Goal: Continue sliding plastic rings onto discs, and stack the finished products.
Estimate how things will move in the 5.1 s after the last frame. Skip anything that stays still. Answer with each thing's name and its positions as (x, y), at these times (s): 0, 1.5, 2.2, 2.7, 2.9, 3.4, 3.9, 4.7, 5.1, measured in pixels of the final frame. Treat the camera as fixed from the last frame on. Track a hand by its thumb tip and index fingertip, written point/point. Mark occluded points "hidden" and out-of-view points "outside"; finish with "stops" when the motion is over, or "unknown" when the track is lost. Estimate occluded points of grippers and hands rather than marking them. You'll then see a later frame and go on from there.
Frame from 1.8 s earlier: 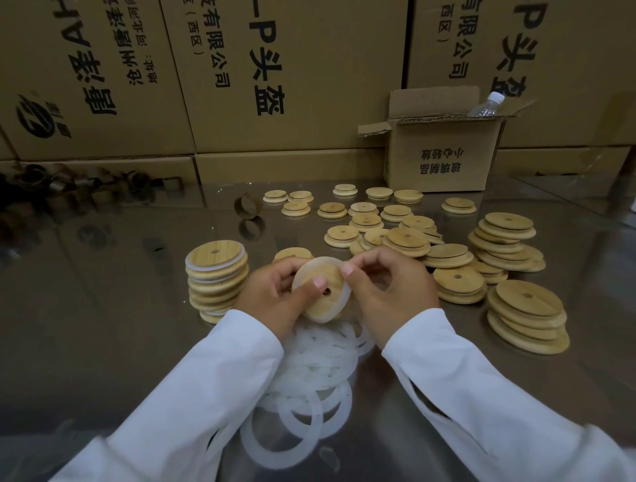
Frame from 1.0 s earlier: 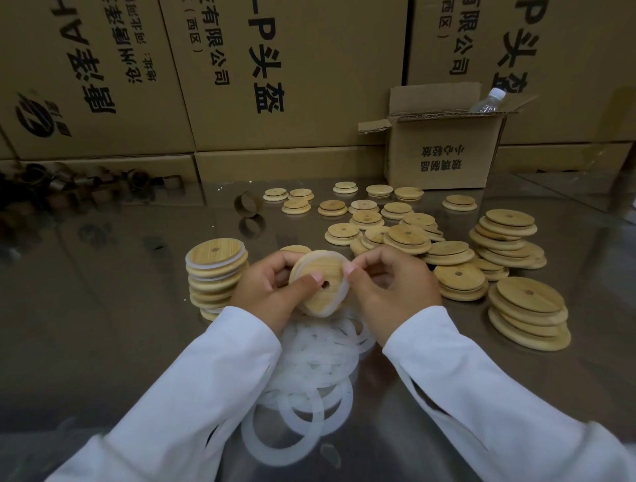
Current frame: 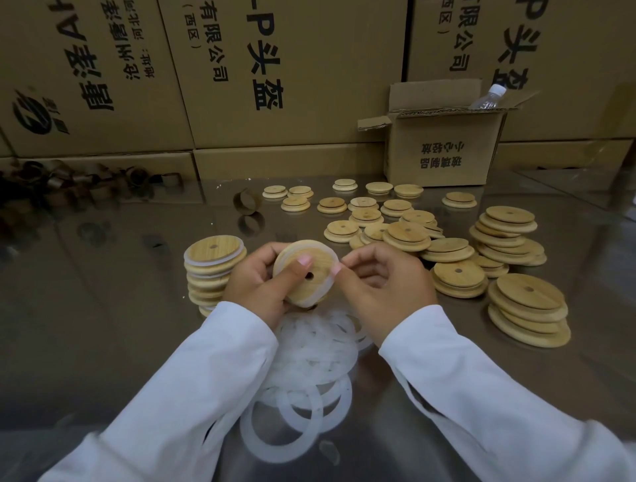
bamboo disc with hole: (305, 273) (324, 273) (322, 267) (316, 260) (318, 260) (314, 258) stops
translucent plastic ring: (306, 273) (327, 274) (324, 267) (316, 261) stops
left hand: (308, 262)/(312, 256) (317, 275)/(318, 251) (310, 271)/(313, 246) (303, 260)/(305, 239) (304, 261)/(306, 239) (300, 256)/(301, 239) (298, 256)/(301, 238) (300, 256)/(305, 242) (298, 255)/(300, 238)
right hand: (327, 263)/(337, 266) (352, 255)/(352, 263) (351, 254)/(353, 261) (339, 253)/(343, 260) (344, 252)/(346, 260) (346, 260)/(348, 266) (340, 258)/(340, 270) (347, 261)/(347, 270) (344, 255)/(344, 261)

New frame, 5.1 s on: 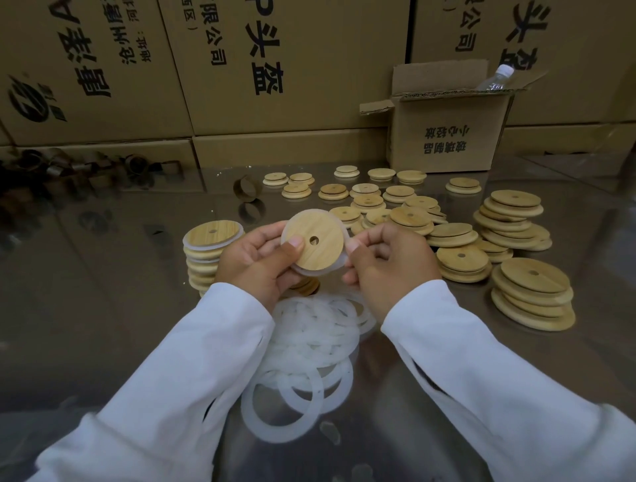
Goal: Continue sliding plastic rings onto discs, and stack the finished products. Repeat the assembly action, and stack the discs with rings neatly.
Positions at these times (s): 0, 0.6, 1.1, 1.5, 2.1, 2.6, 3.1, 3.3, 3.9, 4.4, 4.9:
bamboo disc with hole: (314, 241) (308, 236) (311, 239) (310, 235) (225, 179) (214, 219) (212, 224) stops
translucent plastic ring: (316, 242) (310, 238) (311, 241) (311, 237) (225, 179) (214, 218) (211, 223) stops
bamboo disc with hole: (304, 284) (304, 284) (304, 284) (304, 284) (304, 284) (304, 284) (304, 284) (312, 273) (332, 244) (293, 250) (285, 236)
left hand: (298, 239)/(300, 222) (294, 234)/(296, 215) (296, 237)/(297, 219) (294, 233)/(292, 216) (214, 181)/(191, 161) (195, 212)/(175, 211) (241, 201)/(236, 185) (276, 229)/(279, 225) (292, 243)/(300, 244) (292, 233)/(297, 229) (285, 221)/(288, 207)
right hand: (345, 239)/(345, 245) (328, 255)/(344, 246) (327, 259)/(344, 251) (328, 255)/(348, 247) (326, 247)/(349, 240) (332, 252)/(350, 246) (296, 254)/(295, 236) (268, 259)/(261, 253) (328, 246)/(333, 239) (314, 285)/(317, 223) (335, 276)/(338, 282)

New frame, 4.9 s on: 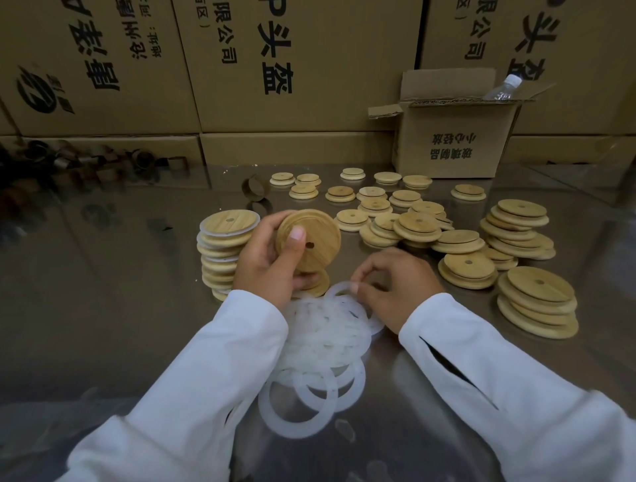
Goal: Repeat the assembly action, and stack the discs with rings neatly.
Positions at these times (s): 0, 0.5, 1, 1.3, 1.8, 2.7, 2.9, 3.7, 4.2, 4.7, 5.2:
bamboo disc with hole: (309, 241) (320, 256) (338, 267) (337, 266) (335, 261) (340, 265) (339, 275) (337, 264) (327, 266) (331, 264) (326, 272)
translucent plastic ring: (350, 302) (348, 258) (338, 265) (337, 263) (336, 258) (340, 261) (339, 274) (338, 263) (329, 265) (332, 262) (327, 270)
left hand: (302, 224)/(305, 211) (303, 231)/(322, 233) (328, 245)/(343, 239) (327, 246)/(341, 244) (323, 244)/(336, 245) (332, 254)/(337, 251) (338, 260)/(340, 254) (335, 261)/(333, 244) (325, 252)/(328, 243) (344, 261)/(327, 250) (338, 260)/(331, 248)
right hand: (346, 279)/(350, 285) (356, 235)/(354, 236) (351, 240)/(351, 241) (353, 238)/(353, 241) (358, 240)/(358, 243) (360, 244)/(364, 249) (354, 244)/(356, 249) (359, 234)/(361, 244) (353, 240)/(357, 248) (355, 236)/(356, 244) (352, 242)/(354, 248)

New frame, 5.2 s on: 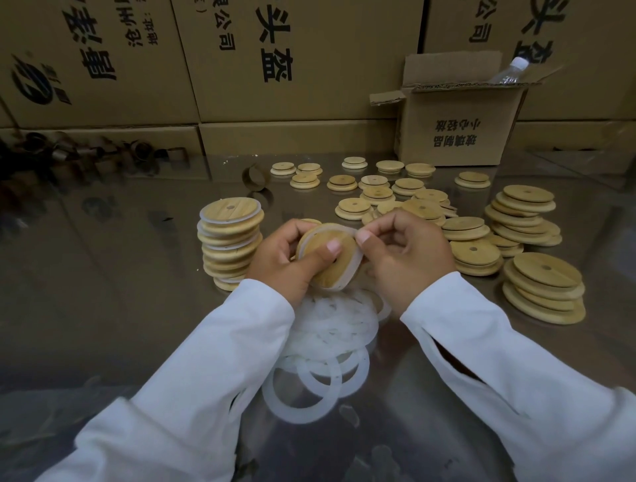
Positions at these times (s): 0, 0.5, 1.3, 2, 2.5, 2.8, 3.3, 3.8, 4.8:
bamboo disc with hole: (329, 257) (325, 250) (326, 239) (326, 240) (319, 240) (316, 238) (311, 232) (318, 242) (317, 243)
translucent plastic ring: (330, 257) (328, 251) (332, 240) (331, 241) (321, 241) (319, 240) (314, 233) (321, 243) (319, 244)
left hand: (341, 246)/(334, 235) (338, 241)/(333, 230) (324, 238)/(318, 230) (322, 233)/(316, 227) (316, 227)/(316, 224) (309, 224)/(312, 222) (303, 221)/(306, 218) (311, 225)/(309, 226) (309, 226)/(306, 230)
right hand: (355, 229)/(357, 234) (347, 227)/(353, 239) (351, 227)/(353, 233) (354, 224)/(356, 232) (339, 235)/(345, 240) (343, 233)/(348, 244) (332, 238)/(336, 243) (339, 251)/(337, 267) (338, 250)/(336, 265)

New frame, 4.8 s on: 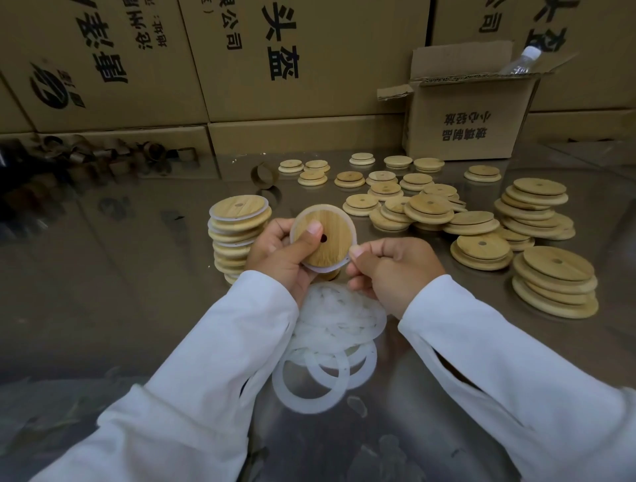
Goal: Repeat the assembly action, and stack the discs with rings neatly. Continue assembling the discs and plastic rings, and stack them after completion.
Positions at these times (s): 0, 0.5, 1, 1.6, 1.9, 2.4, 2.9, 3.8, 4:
bamboo disc with hole: (323, 238) (324, 236) (342, 236) (409, 244) (395, 256) stops
translucent plastic ring: (324, 238) (325, 237) (342, 237) (409, 243) (416, 245) stops
bamboo disc with hole: (326, 267) (326, 267) (326, 267) (326, 267) (327, 256) (366, 216) (331, 199) (309, 204) (307, 208)
translucent plastic ring: hidden hidden hidden hidden hidden hidden hidden (356, 263) (393, 214)
left hand: (316, 223)/(313, 226) (317, 222)/(319, 225) (330, 229)/(334, 220) (329, 249)/(313, 222) (331, 255)/(309, 227) (374, 228)/(331, 177) (314, 194)/(325, 190) (302, 198)/(304, 184) (304, 201)/(306, 190)
right hand: (345, 245)/(343, 260) (348, 242)/(347, 254) (355, 225)/(356, 231) (426, 233)/(440, 230) (419, 220)/(431, 213) (370, 214)/(375, 199) (347, 259)/(344, 263) (370, 237)/(367, 242) (404, 199)/(400, 198)

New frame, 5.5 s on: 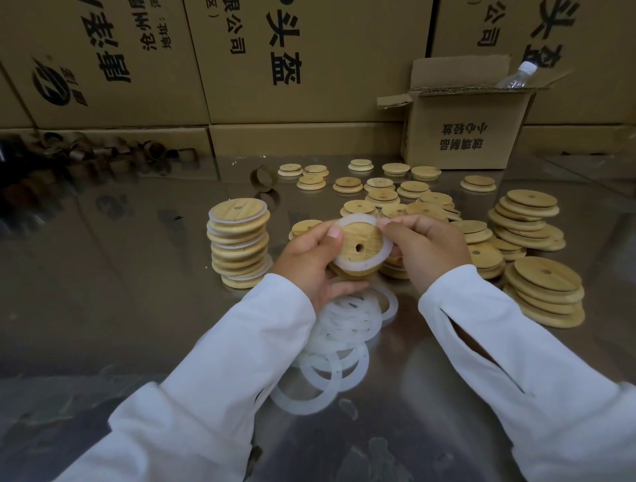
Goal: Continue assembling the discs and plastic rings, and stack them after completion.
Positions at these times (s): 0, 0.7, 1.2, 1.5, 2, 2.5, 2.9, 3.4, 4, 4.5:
bamboo disc with hole: (359, 248) (351, 251) (354, 250) (347, 249) (338, 236) (338, 230) (351, 258) (351, 245) (347, 241) (349, 251)
translucent plastic ring: (360, 242) (357, 244) (355, 245) (351, 239) (341, 231) (340, 227) (352, 259) (354, 246) (349, 241) (351, 251)
left hand: (341, 228)/(360, 224) (341, 230)/(356, 225) (343, 230)/(358, 225) (333, 226)/(348, 223) (320, 220)/(341, 214) (318, 215)/(335, 211) (347, 241)/(351, 230) (347, 234)/(347, 220) (338, 233)/(338, 225) (344, 236)/(351, 230)
right hand: (378, 217)/(376, 225) (378, 219)/(378, 227) (376, 221)/(376, 228) (376, 218)/(378, 226) (367, 218)/(367, 222) (362, 231)/(364, 236) (371, 226)/(369, 236) (376, 218)/(377, 226) (373, 221)/(375, 231) (379, 229)/(378, 238)

